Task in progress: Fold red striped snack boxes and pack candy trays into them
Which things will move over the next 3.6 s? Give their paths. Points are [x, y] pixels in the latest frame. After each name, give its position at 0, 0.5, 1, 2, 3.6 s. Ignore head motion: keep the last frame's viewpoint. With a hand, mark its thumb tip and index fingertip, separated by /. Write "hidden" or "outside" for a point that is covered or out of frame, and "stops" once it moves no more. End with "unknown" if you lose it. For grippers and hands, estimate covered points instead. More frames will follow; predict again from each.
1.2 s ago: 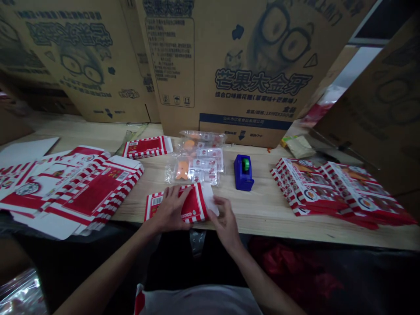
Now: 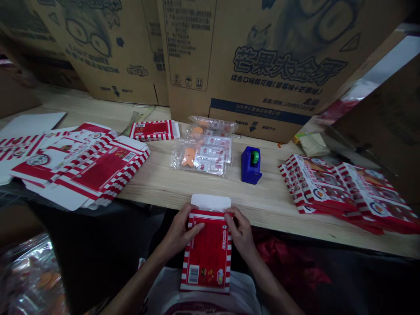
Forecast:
left hand: [201, 224]/[200, 213] [194, 211]/[195, 202] [195, 211]/[195, 212] [200, 211]/[201, 215] [206, 211]/[205, 214]
right hand: [227, 215]/[224, 215] [221, 215]/[218, 211] [219, 210]/[217, 208] [235, 201]/[234, 199] [255, 183]/[255, 188]

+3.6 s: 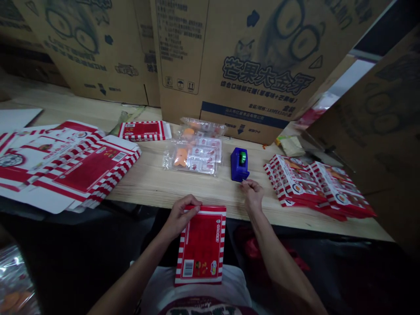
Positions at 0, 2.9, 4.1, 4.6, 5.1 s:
red striped snack box: [201, 245] [307, 172] stops
red striped snack box: [94, 167] [86, 145] [206, 207] [203, 229] [201, 232]
left hand: [199, 206]/[199, 210] [111, 166]/[72, 127] [191, 209]/[192, 210] [189, 199]/[189, 187] [193, 193]/[190, 187]

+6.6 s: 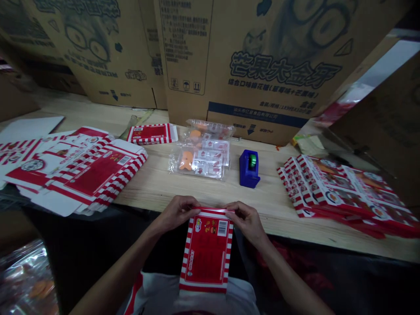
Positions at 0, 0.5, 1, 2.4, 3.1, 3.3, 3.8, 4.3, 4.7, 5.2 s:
red striped snack box: [207, 250] [208, 249] [208, 246] [184, 242] [169, 205] [168, 202] [168, 201] [175, 200] stops
clear-wrapped candy tray: [198, 162] [198, 162] [198, 162] [198, 162] [198, 162] [196, 159] [215, 170] [237, 216] [228, 206] [212, 205]
left hand: [201, 210]/[201, 213] [202, 210]/[203, 212] [203, 208]/[202, 204] [200, 209]/[201, 209] [160, 239]/[173, 192] [168, 233]/[181, 187] [171, 220]/[182, 183] [181, 218]/[190, 183] [183, 225]/[193, 186] [183, 225]/[194, 188]
right hand: [226, 212]/[227, 213] [259, 179]/[259, 177] [257, 179]/[254, 180] [212, 213]/[209, 213] [186, 182]/[184, 183] [191, 150]/[189, 149] [223, 151]/[219, 150] [221, 194]/[213, 183] [226, 193]/[223, 186] [215, 202]/[214, 192]

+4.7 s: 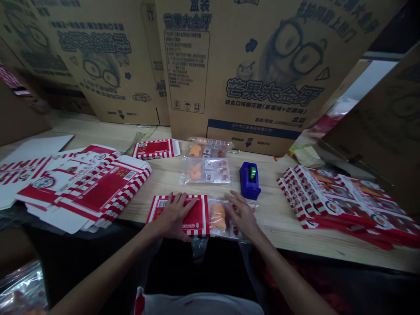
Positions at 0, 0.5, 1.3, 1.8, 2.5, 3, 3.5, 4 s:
red striped snack box: [178, 215] [179, 217] [210, 255] [205, 268] [201, 266] stops
clear-wrapped candy tray: [231, 219] [216, 219] hidden hidden hidden hidden hidden hidden
left hand: [187, 240]/[196, 200] [186, 241]/[197, 201] [199, 229]/[193, 205] [200, 236]/[196, 234] [193, 225]/[194, 224] [190, 230]/[192, 231] [189, 225]/[188, 227] [191, 225]/[192, 226]
right hand: [228, 205]/[225, 199] [218, 215]/[217, 205] [230, 222]/[233, 210] [225, 233]/[221, 237] [218, 227]/[219, 228] [211, 231]/[210, 233] [209, 225]/[212, 228] [212, 224]/[215, 227]

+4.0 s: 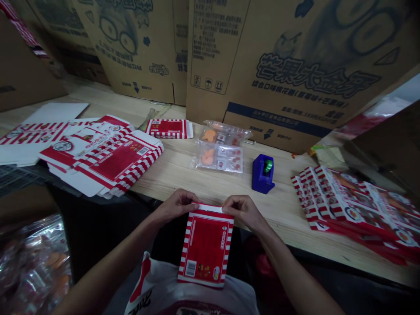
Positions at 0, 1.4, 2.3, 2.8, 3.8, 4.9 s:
red striped snack box: [207, 245] [207, 251] [207, 245] [211, 249] [213, 253] [355, 190]
left hand: [201, 207]/[202, 209] [210, 216]/[210, 218] [209, 210]/[208, 213] [213, 212]/[210, 214] [220, 219]/[218, 220] unknown
right hand: [222, 209]/[225, 213] [226, 223]/[225, 224] [271, 181]/[268, 183] [266, 192]/[263, 198] [219, 224]/[228, 223] outside

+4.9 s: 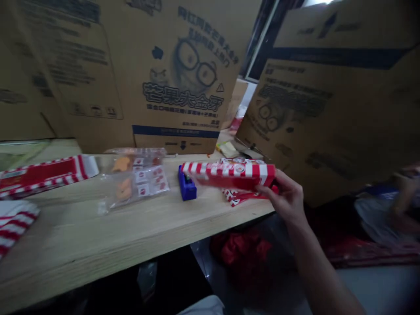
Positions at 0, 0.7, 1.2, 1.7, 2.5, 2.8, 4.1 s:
red striped snack box: [228, 174] [240, 174] stops
red striped snack box: [12, 223] outside [65, 280] [133, 264] [141, 256] [144, 287] [146, 286]

